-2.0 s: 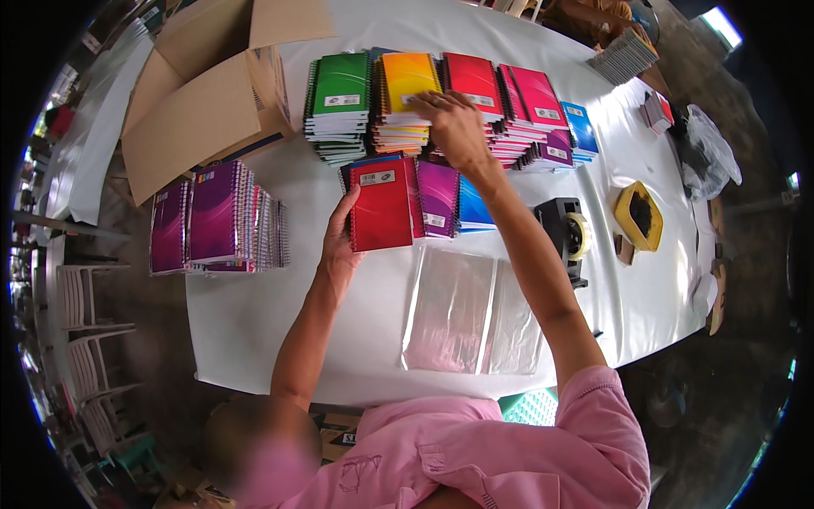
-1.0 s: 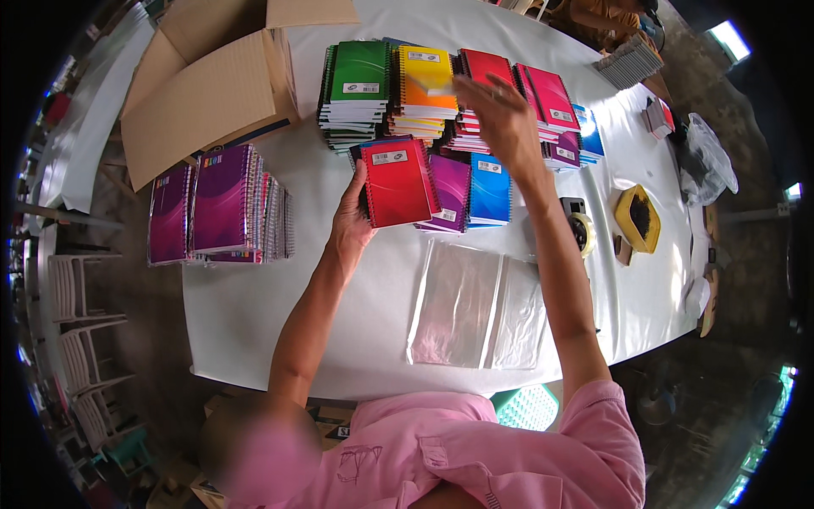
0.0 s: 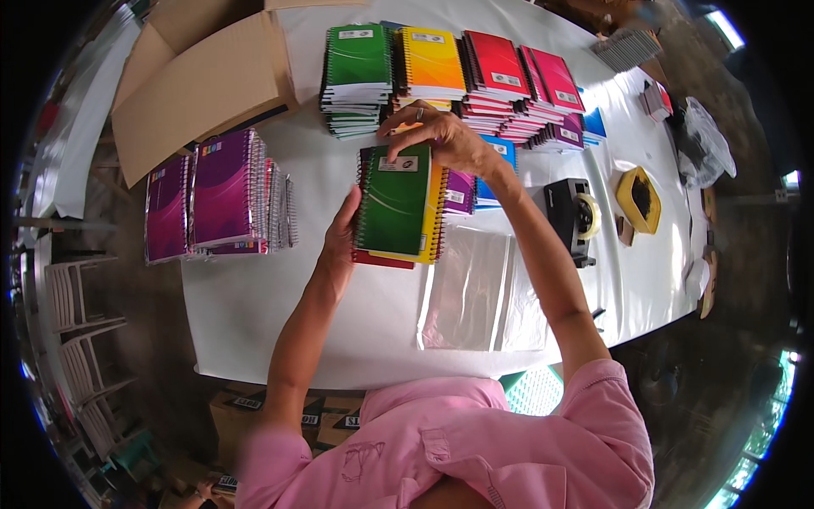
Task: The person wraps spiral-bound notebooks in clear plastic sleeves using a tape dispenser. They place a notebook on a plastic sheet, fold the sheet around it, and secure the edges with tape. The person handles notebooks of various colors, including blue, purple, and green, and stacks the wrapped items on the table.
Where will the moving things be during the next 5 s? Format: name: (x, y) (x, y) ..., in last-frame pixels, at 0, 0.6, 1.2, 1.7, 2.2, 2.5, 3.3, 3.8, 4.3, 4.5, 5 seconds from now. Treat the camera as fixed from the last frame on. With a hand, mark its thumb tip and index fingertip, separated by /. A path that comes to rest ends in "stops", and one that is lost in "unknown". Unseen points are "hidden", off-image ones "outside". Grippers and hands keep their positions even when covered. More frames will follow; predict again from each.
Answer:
bundle of spiral notebooks: (394, 210) (373, 211) (423, 203) (459, 211) (481, 223) (497, 241) (504, 299) (501, 291) (504, 294) (506, 288) (488, 283)
yellow spiral notebook: (417, 210) (396, 210) (446, 183) hidden hidden hidden hidden hidden hidden hidden hidden
green spiral notebook: (393, 200) (374, 204) (402, 187) (444, 173) (468, 179) (478, 206) hidden hidden hidden hidden hidden
purple spiral notebook: (459, 191) (466, 166) (436, 203) (478, 197) (500, 208) (516, 230) hidden hidden hidden hidden hidden
blue spiral notebook: (497, 165) (497, 165) (502, 166) (473, 217) (497, 226) (513, 247) hidden hidden hidden hidden hidden
blue spiral notebook: (593, 122) (593, 122) (593, 122) (593, 122) (596, 111) (603, 214) (525, 330) (511, 323) (513, 323) (516, 314) (502, 294)
left hand: (350, 187)/(384, 181) (350, 202)/(361, 193) (401, 190)/(414, 182) (424, 190)/(449, 187) (451, 196)/(473, 195) (471, 217)/(484, 209) (484, 311)/(492, 247) (483, 313)/(485, 251) (478, 307)/(488, 268) (481, 296)/(484, 271) (481, 283)/(478, 278)
right hand: (410, 152)/(392, 151) (467, 198)/(464, 173) (509, 181)/(523, 178) (520, 194)/(524, 200) (607, 124)/(616, 131) (612, 178)/(607, 149) (498, 328)/(519, 278) (492, 312)/(523, 271) (498, 314)/(521, 281) (509, 305)/(523, 269) (499, 283)/(503, 288)

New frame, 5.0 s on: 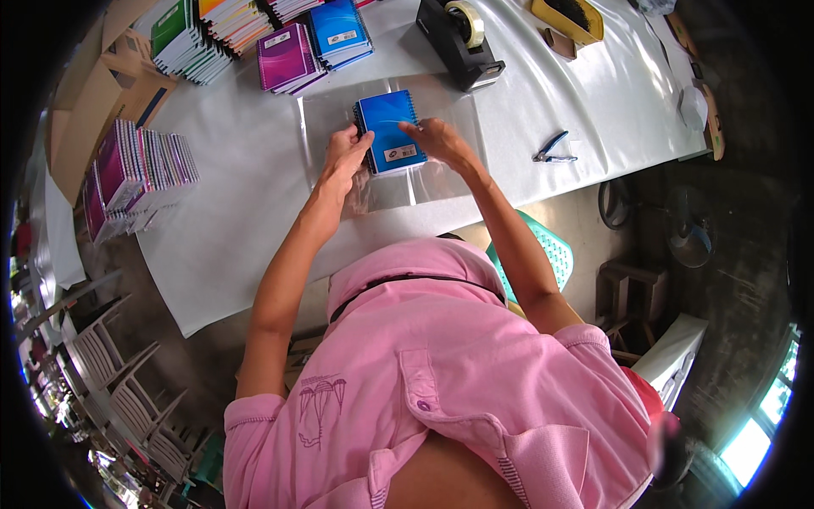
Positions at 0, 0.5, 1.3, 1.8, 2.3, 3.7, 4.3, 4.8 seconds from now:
left hand: (373, 132)/(374, 131) (372, 129)/(371, 129) (378, 145)/(366, 131) (374, 146)/(368, 134) (374, 145)/(359, 124) (385, 136)/(355, 103) (382, 136)/(355, 103) (381, 135)/(347, 101)
right hand: (398, 127)/(419, 136) (415, 131)/(428, 138) (486, 77)/(514, 64) (471, 141)/(487, 140) (483, 141)/(487, 136) (487, 135)/(489, 123) (444, 202)/(438, 202) (498, 126)/(497, 118)

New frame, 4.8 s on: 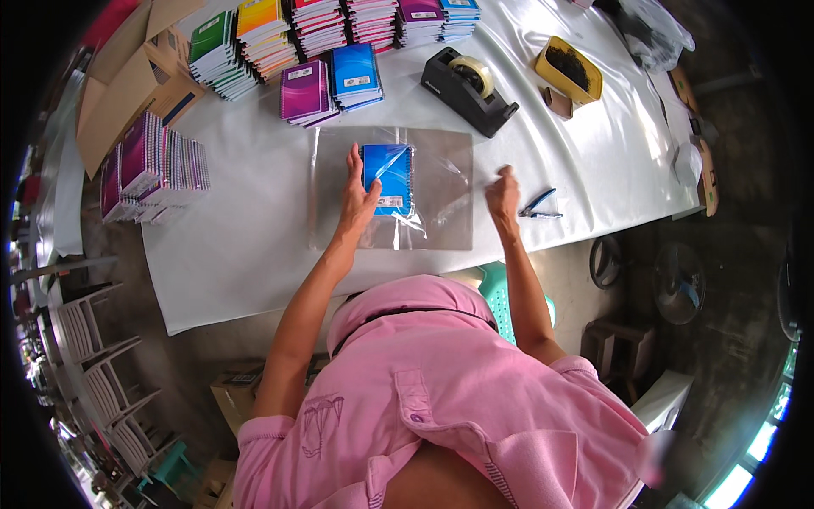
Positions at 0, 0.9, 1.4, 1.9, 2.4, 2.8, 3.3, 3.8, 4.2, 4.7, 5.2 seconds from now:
clear plastic sheet: (388, 188) (378, 187) (385, 189) (383, 187) (370, 187) (371, 187) (373, 182) (383, 184) (389, 187) (385, 191) (391, 189)
left hand: (374, 180)/(348, 144) (374, 178)/(365, 149) (369, 180)/(376, 155) (383, 188)/(377, 154) (381, 191)/(362, 148) (330, 205)/(327, 182) (359, 223)/(366, 192) (352, 145)/(375, 132) (378, 173)/(357, 155) (329, 178)/(328, 166) (373, 158)/(365, 134)
right hand: (485, 179)/(484, 172) (428, 212)/(421, 197) (474, 199)/(462, 186) (436, 204)/(436, 183) (410, 197)/(392, 185) (401, 197)/(387, 185) (380, 191)/(382, 190) (376, 200)/(378, 197) (376, 201)/(382, 197) (386, 211)/(390, 209) (394, 202)/(393, 205)

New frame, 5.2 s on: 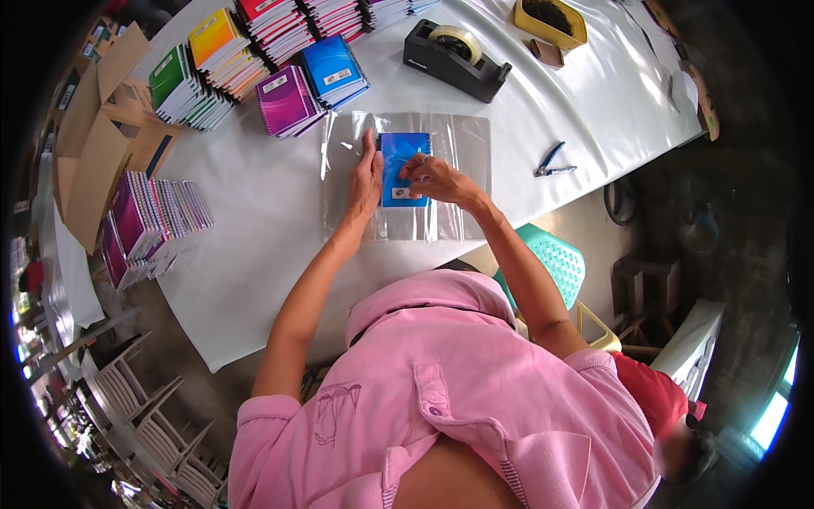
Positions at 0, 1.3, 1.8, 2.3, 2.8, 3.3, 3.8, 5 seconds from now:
clear plastic sheet: (404, 177) (408, 175) (403, 178) (405, 178) (409, 179) (410, 180) (407, 178) (405, 158)
piece of clear tape: hidden (501, 67) (502, 75) (444, 126) (409, 161) (411, 164) hidden hidden
left hand: (378, 149)/(364, 127) (391, 144)/(420, 87) (389, 156)/(406, 86) (397, 157)/(401, 88) (406, 156)/(424, 90) (396, 163)/(437, 117) (405, 149)/(413, 94) (390, 185)/(360, 150)
right hand: (411, 190)/(410, 192) (503, 67)/(504, 65) (512, 80)/(505, 80) (445, 128)/(456, 128) (408, 169)/(421, 159) (411, 172)/(420, 167) (411, 176)/(440, 159) (423, 180)/(434, 131)

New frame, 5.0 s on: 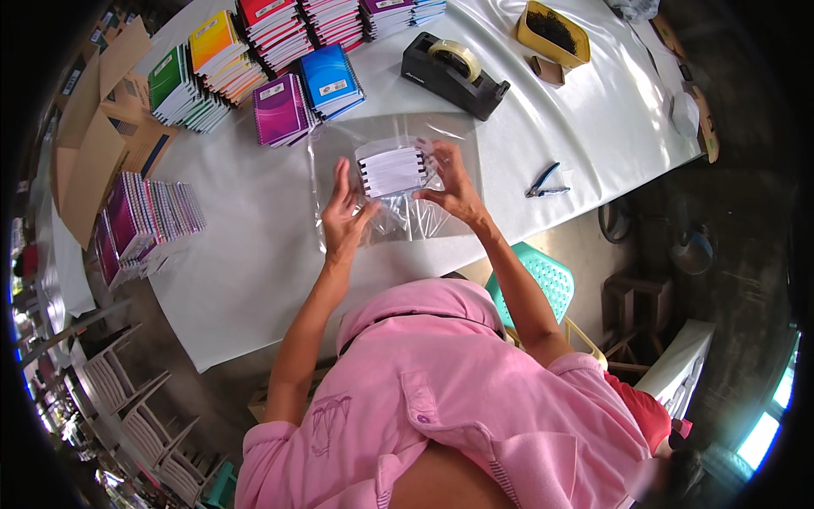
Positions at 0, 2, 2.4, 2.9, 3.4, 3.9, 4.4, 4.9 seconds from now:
piece of clear tape: hidden hidden hidden hidden hidden (500, 92) (401, 168) (399, 179)
left hand: (377, 202)/(349, 165) (380, 192)/(383, 172) (381, 173)/(377, 138) (376, 195)/(390, 160) (368, 200)/(393, 162) (368, 201)/(393, 164) (369, 200)/(394, 162) (372, 194)/(394, 160)
right hand: (411, 199)/(425, 149) (400, 187)/(406, 172) (400, 170)/(403, 145) (409, 171)/(397, 163) (513, 107)/(515, 101) (515, 98)/(511, 100) (414, 163)/(414, 173) (403, 181)/(406, 198)

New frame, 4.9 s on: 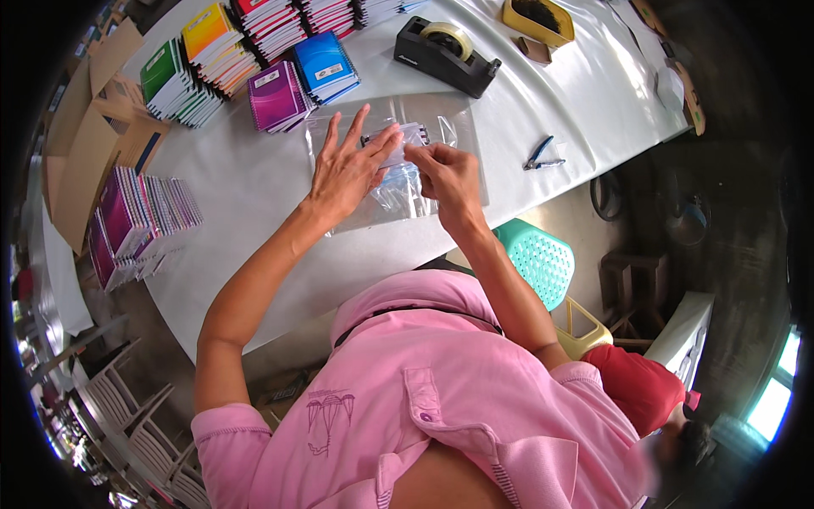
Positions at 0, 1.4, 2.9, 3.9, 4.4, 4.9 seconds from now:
piece of clear tape: (406, 150) (409, 168) hidden hidden hidden hidden
left hand: (376, 170)/(398, 135) (388, 164)/(401, 122) (350, 153)/(339, 118) (375, 203)/(375, 175) (380, 196)/(390, 171) (382, 194)/(389, 168)
right hand: (410, 151)/(412, 169) (410, 169)/(414, 179) (438, 162)/(419, 154) (435, 191)/(423, 152) (413, 150)/(412, 112) (428, 195)/(416, 159)

